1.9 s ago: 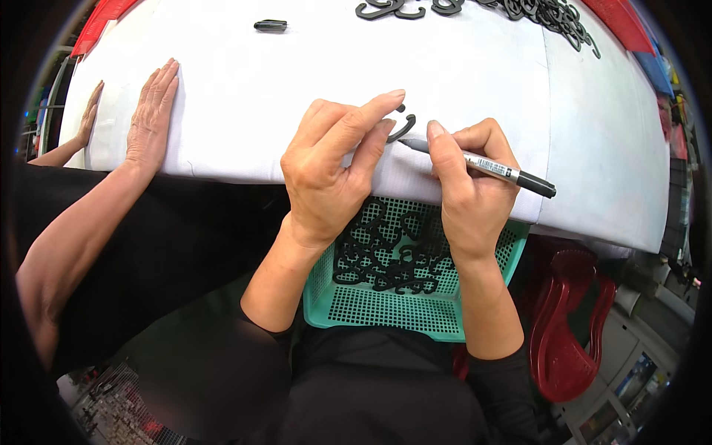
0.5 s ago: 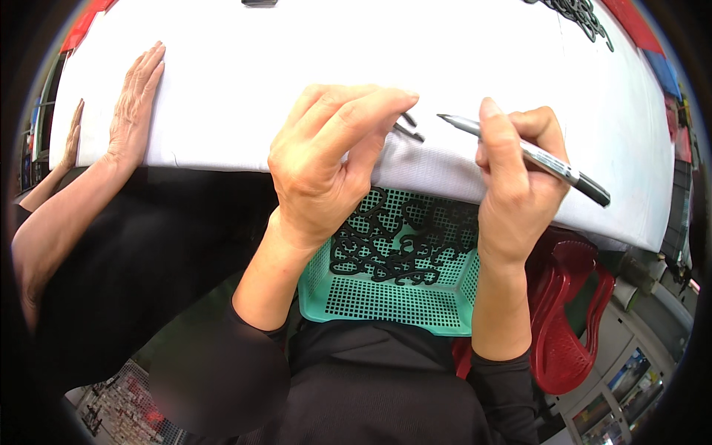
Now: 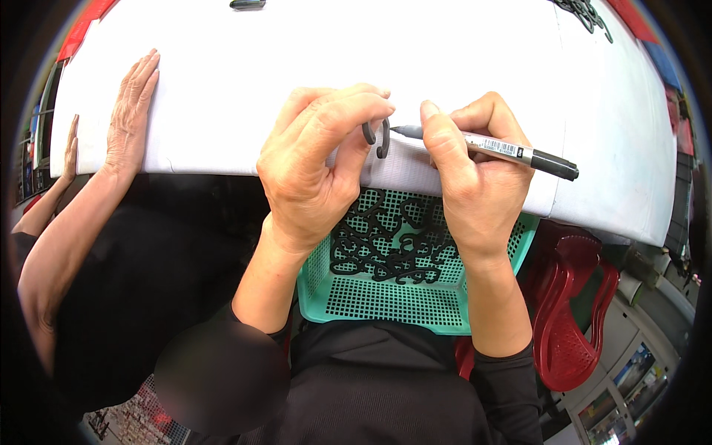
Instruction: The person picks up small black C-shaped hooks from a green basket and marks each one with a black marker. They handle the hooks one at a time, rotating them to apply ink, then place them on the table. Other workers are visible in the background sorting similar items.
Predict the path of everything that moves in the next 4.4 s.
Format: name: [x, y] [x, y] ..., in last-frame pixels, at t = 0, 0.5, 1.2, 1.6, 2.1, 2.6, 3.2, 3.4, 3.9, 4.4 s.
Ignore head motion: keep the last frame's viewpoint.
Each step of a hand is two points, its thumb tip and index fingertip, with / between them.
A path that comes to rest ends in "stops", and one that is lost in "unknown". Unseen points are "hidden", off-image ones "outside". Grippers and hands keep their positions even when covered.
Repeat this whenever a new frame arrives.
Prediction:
black marker pen: [487, 147] [485, 139] [535, 113] [530, 118] [489, 131] [485, 128] [498, 132] [513, 130] [480, 117] [525, 119]
black C-shaped hook: [377, 136] [381, 130] [427, 105] [389, 87] [384, 81] [391, 79] [394, 93] [381, 109] [378, 117] [389, 180]
left hand: [356, 126]/[384, 104] [360, 119]/[387, 99] [379, 96]/[399, 57] [385, 101]/[391, 72] [381, 98]/[380, 48] [379, 95]/[385, 48] [370, 94]/[381, 60] [361, 102]/[385, 66] [361, 98]/[390, 66] [364, 153]/[404, 124]
right hand: [425, 109]/[448, 141] [422, 105]/[447, 133] [467, 84]/[475, 77] [486, 69]/[464, 70] [430, 97]/[452, 117] [424, 97]/[448, 115] [445, 95]/[466, 116] [464, 91]/[482, 115] [422, 91]/[444, 113] [486, 77]/[497, 98]

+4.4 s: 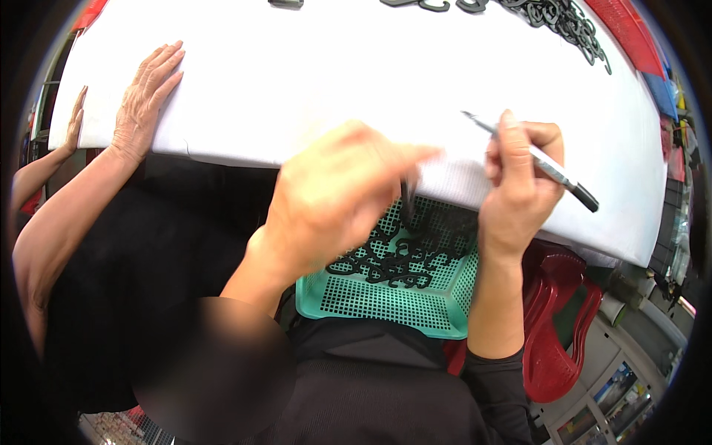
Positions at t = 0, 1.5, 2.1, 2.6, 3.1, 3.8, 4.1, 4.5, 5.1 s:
black marker pen: [534, 157] [582, 23] [562, 42] [530, 4] outside [591, 69] [552, 44] [504, 42] [458, 58]
black C-shaped hook: hidden hidden [506, 47] [493, 103] stops
bunch of black hooks: hidden outside [456, 2] [440, 7] [443, 3] [432, 16] [439, 6] [420, 4] [394, 0]
left hand: [385, 172]/[427, 151] [525, 104]/[543, 83] outside outside outside outside outside outside [357, 64]/[362, 37]
right hand: [505, 114]/[511, 134] [567, 7]/outside [538, 33]/[540, 14] [516, 4]/outside outside [574, 52]/[579, 42] [536, 37]/[541, 23] [491, 43]/[486, 23] [443, 61]/[439, 27]

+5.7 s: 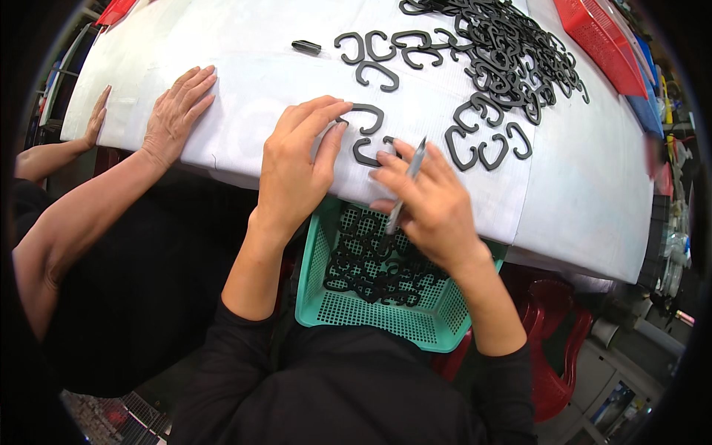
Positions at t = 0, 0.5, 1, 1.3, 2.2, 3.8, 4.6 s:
black marker pen: [407, 184] [461, 201] [490, 188] [463, 195] [453, 184] [452, 181] [453, 189]
black C-shaped hook: [374, 152] [407, 188] [385, 151] [394, 154] [396, 153] [379, 183] [387, 171]
left hand: [333, 127]/[346, 104] [382, 191]/[404, 152] [374, 155]/[382, 129] [378, 154]/[388, 133] [380, 151]/[389, 131] [366, 172]/[376, 161] [383, 156]/[401, 115]
right hand: [385, 195]/[387, 171] [423, 178]/[428, 169] [470, 159]/[448, 146] [424, 173]/[436, 180] [408, 158]/[420, 174] [409, 161]/[423, 182] [399, 162]/[414, 145]

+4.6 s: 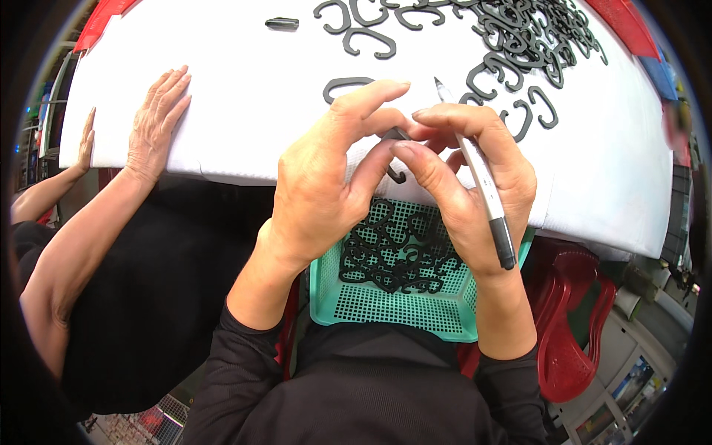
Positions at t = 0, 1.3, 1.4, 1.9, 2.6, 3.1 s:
black C-shaped hook: [395, 154] [394, 128] [396, 127] [396, 127] [378, 162] [377, 162]
left hand: [388, 137]/[404, 83] [385, 140]/[382, 124] [387, 140]/[383, 124] [385, 140]/[382, 123] [361, 155]/[384, 131] [360, 155]/[383, 131]
right hand: [408, 143]/[424, 119] [424, 149]/[437, 157] [421, 148]/[436, 160] unknown

